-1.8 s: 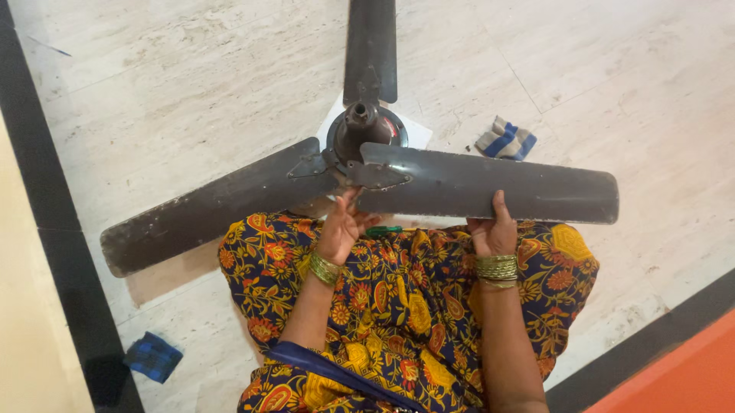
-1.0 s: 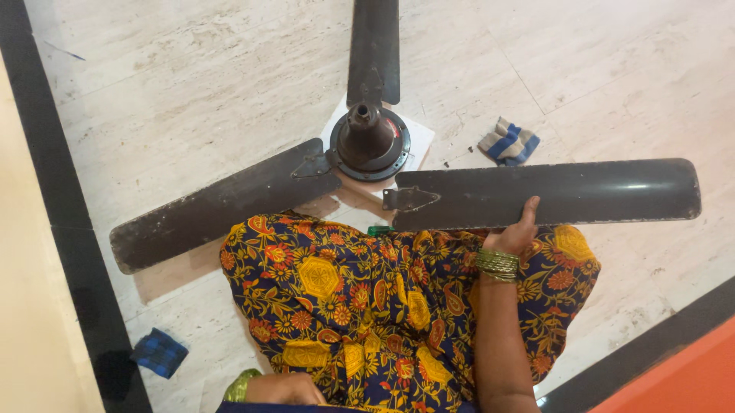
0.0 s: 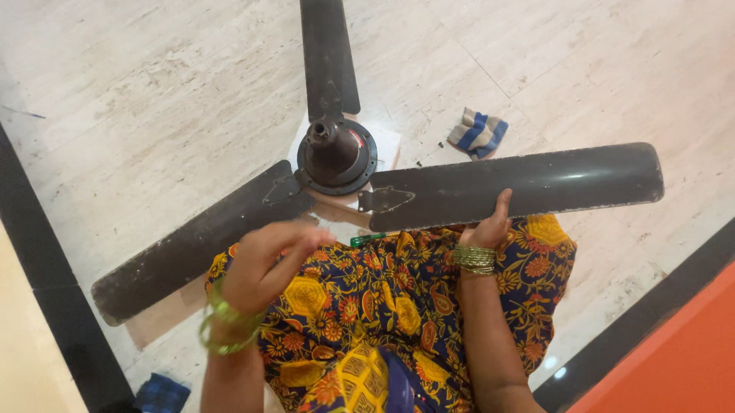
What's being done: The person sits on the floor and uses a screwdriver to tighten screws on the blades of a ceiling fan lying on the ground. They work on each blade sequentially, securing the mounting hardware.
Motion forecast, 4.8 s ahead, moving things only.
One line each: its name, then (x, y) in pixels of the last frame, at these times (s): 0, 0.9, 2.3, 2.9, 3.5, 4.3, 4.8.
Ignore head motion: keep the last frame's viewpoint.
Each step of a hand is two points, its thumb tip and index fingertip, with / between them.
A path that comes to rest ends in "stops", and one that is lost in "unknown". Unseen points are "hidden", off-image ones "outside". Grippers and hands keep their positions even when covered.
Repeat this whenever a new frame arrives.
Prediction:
dark brown fan blade: (513, 187) (441, 170) (439, 216) (447, 202) (464, 194) stops
small dark screw: (440, 145) hidden hidden (413, 140) (377, 151) stops
left hand: (304, 248)/(315, 246) (372, 208)/(374, 203) (389, 221)/(386, 212) (394, 197)/(397, 197) (392, 187)/(395, 188) stops
right hand: (511, 191)/(497, 188) (479, 180)/(500, 159) (418, 152)/(419, 150) (416, 141)/(414, 138) (382, 149)/(383, 146) stops

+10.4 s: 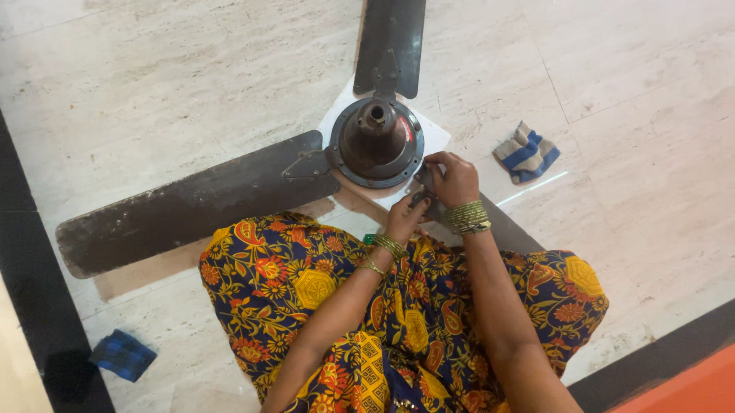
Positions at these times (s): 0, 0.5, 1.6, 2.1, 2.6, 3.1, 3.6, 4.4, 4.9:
left hand: (426, 200)/(426, 189) (423, 199)/(423, 188) (420, 198)/(423, 193) (420, 197)/(423, 191) (419, 198)/(422, 189) (419, 198)/(420, 190) (419, 198)/(421, 189) (415, 195)/(418, 190) (411, 196)/(416, 189)
right hand: (429, 162)/(427, 158) (425, 162)/(422, 159) (414, 161)/(424, 162) (413, 163)/(425, 161) (425, 161)/(424, 150) (414, 163)/(423, 161) (420, 164)/(425, 157) (425, 175)/(426, 176) (411, 175)/(413, 173)

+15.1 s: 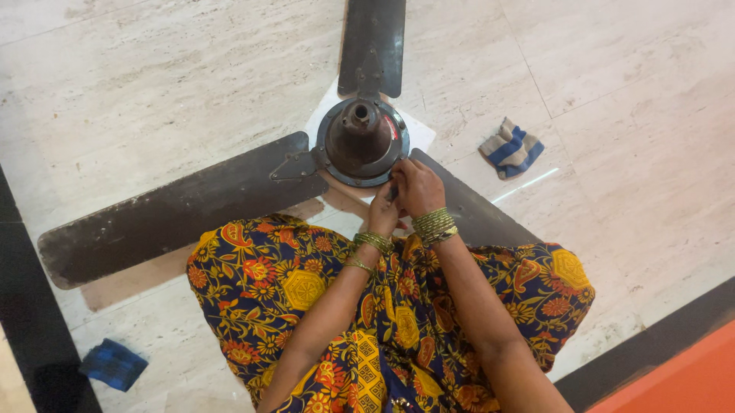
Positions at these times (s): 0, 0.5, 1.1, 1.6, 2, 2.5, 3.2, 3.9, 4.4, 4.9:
right hand: (397, 172)/(398, 171) (396, 175)/(400, 169) (389, 171)/(404, 166) (400, 171)/(401, 169) (392, 169)/(403, 171) (395, 169)/(404, 165) (413, 172)/(413, 164) (399, 171)/(404, 168) (399, 174)/(402, 167) (413, 178)/(415, 162)

